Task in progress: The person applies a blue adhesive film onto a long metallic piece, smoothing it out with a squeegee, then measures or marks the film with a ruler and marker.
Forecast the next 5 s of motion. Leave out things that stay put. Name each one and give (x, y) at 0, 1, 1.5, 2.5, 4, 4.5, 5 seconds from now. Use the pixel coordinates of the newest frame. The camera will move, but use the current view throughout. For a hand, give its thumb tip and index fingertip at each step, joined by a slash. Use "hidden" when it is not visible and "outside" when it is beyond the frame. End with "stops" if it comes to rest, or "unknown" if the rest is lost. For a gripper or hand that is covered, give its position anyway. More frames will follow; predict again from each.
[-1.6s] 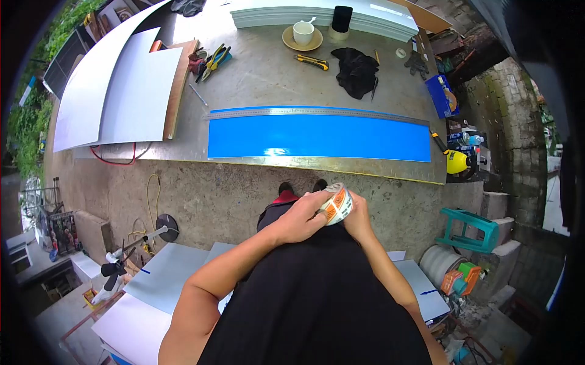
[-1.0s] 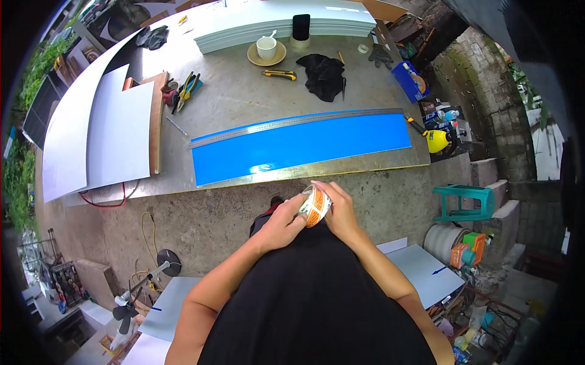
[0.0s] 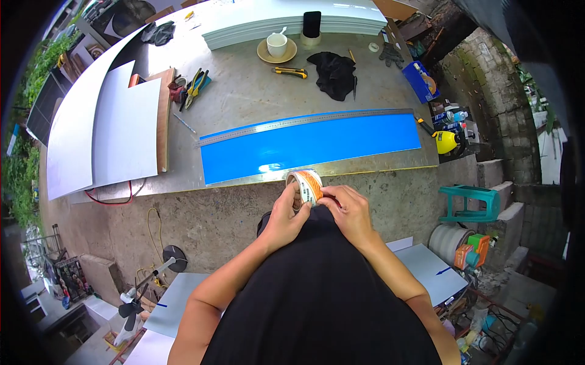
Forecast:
clear tape roll with orange and white core: (305, 187) (308, 186) (307, 190) (306, 185) (343, 166) (359, 147) (341, 129)
left hand: (309, 204)/(308, 188) (311, 210)/(310, 191) (312, 211)/(311, 194) (310, 204)/(307, 184) (345, 173)/(342, 166) (364, 150)/(359, 147) (348, 131)/(337, 131)
right hand: (322, 199)/(325, 190) (328, 198)/(331, 191) (328, 203)/(329, 198) (324, 199)/(327, 190) (355, 164)/(355, 166) (368, 150)/(368, 152) (377, 129)/(378, 131)

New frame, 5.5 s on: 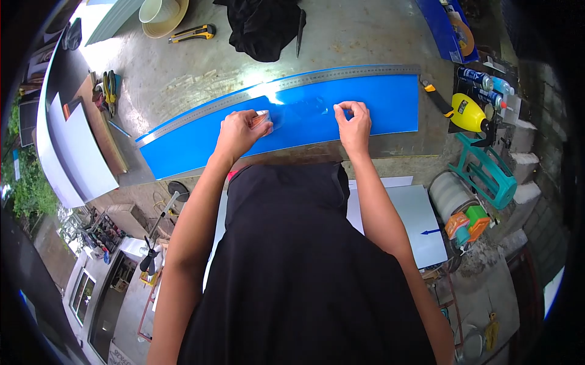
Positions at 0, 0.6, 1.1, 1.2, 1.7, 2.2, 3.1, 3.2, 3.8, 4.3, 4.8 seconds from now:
right hand: (335, 107)/(340, 108) (320, 121)/(329, 115) (296, 138)/(302, 104) (297, 136)/(304, 101) (291, 136)/(298, 100) (307, 129)/(319, 95) (309, 129)/(323, 94) (307, 129)/(324, 95) (285, 138)/(292, 103) (302, 136)/(311, 101) (290, 89)/(295, 65)

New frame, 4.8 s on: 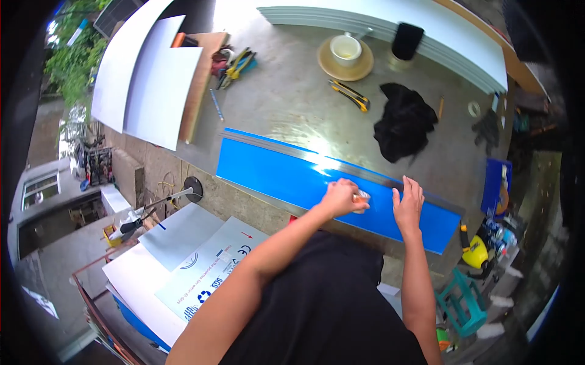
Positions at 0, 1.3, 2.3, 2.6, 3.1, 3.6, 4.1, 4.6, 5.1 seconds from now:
clear tape roll with orange and white core: (360, 201) (361, 200) (357, 201) (358, 202) (358, 202) (360, 204) (339, 197) (340, 197) (320, 191)
teal squeegee with black edge: (247, 64) (251, 63) (407, 223) (394, 208) (417, 215) (384, 207) (384, 207) (363, 201) (363, 201)
left hand: (365, 208)/(356, 198) (365, 203)/(359, 194) (362, 206)/(357, 196) (362, 205)/(357, 196) (363, 204)/(357, 195) (363, 206)/(357, 199) (347, 198)/(335, 191) (345, 201)/(335, 192) (328, 193)/(313, 189)
right hand: (396, 191)/(408, 177) (259, 64)/(262, 56) (407, 220)/(419, 210) (395, 206)/(401, 207) (418, 211)/(423, 216) (386, 204)/(393, 209) (386, 205)/(392, 210) (365, 197)/(373, 203) (364, 197)/(371, 203)

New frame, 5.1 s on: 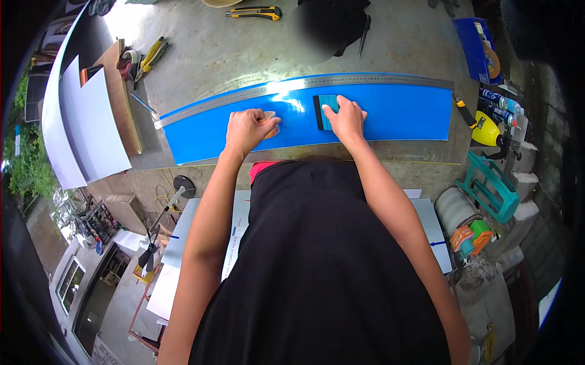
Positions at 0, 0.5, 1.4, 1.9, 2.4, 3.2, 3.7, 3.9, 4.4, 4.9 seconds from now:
clear tape roll with orange and white core: (270, 123) (270, 124) (240, 133) (232, 139) (231, 139) stops
teal squeegee with black edge: (326, 111) (303, 115) (283, 119) (265, 120) (278, 122) (307, 126) stops
yellow and black utility knife: (466, 113) (466, 113) (466, 113) (466, 113) (466, 113) (463, 109) (267, 134) (262, 132) (260, 132) (280, 161)
left hand: (279, 121)/(262, 124) (276, 122)/(263, 120) (248, 124)/(238, 124) (242, 130)/(231, 132) (240, 128)/(233, 128) (235, 129)/(239, 121) stops
right hand: (325, 107)/(337, 110) (302, 112)/(312, 110) (281, 116)/(291, 114) (264, 118)/(274, 115) (276, 121)/(286, 117) (460, 111)/(467, 106) (269, 143)/(272, 131) (263, 141)/(268, 131) (262, 141)/(267, 133) (282, 169)/(285, 161)

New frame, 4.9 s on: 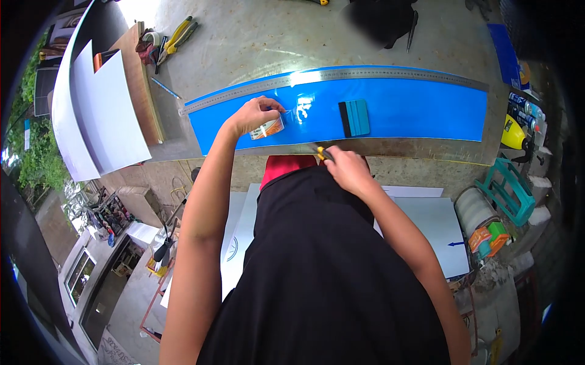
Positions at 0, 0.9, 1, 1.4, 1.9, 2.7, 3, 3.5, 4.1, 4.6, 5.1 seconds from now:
clear tape roll with orange and white core: (267, 127) (264, 122) (264, 121) (249, 121) (235, 140) (245, 156) (248, 148) (262, 137) (284, 144) (262, 117) (277, 101)
teal squeegee with black edge: (354, 118) (351, 118) (336, 115) (310, 109) (303, 126) stops
yellow and black utility knife: (324, 154) (402, 97) stops
left hand: (277, 116)/(283, 113) (278, 111)/(284, 113) (277, 112)/(283, 113) (261, 111)/(268, 112) (237, 130)/(250, 123) (252, 143)/(267, 132) (254, 137)/(268, 127) (271, 126)/(279, 120) (295, 135)/(298, 124) (275, 118)/(261, 115) (290, 106)/(276, 100)
right hand: (328, 163)/(330, 154) (344, 122)/(363, 114) (330, 117)/(345, 114) (309, 111)/(320, 110) (302, 126)/(316, 118) (335, 113)/(340, 114) (431, 218)/(436, 213) (381, 167)/(389, 151) (311, 132)/(312, 134) (336, 106)/(339, 109) (346, 96)/(350, 98)

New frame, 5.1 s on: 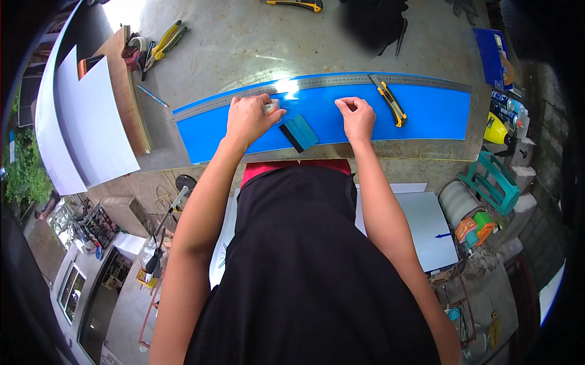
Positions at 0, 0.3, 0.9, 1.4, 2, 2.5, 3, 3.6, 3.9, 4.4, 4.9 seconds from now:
teal squeegee with black edge: (299, 133) (299, 133) (299, 133) (299, 133) (299, 133) (301, 143) (346, 102) (342, 102) (312, 104) (310, 104) (297, 106)
right hand: (337, 102)/(341, 104) (339, 101)/(343, 103) (339, 101)/(343, 104) (343, 100)/(356, 100) (333, 118)/(346, 113) (301, 152)/(312, 143) (346, 104)/(354, 102) (340, 103)/(348, 98) (311, 105)/(320, 102) (308, 106)/(319, 103) (296, 109)/(306, 107)

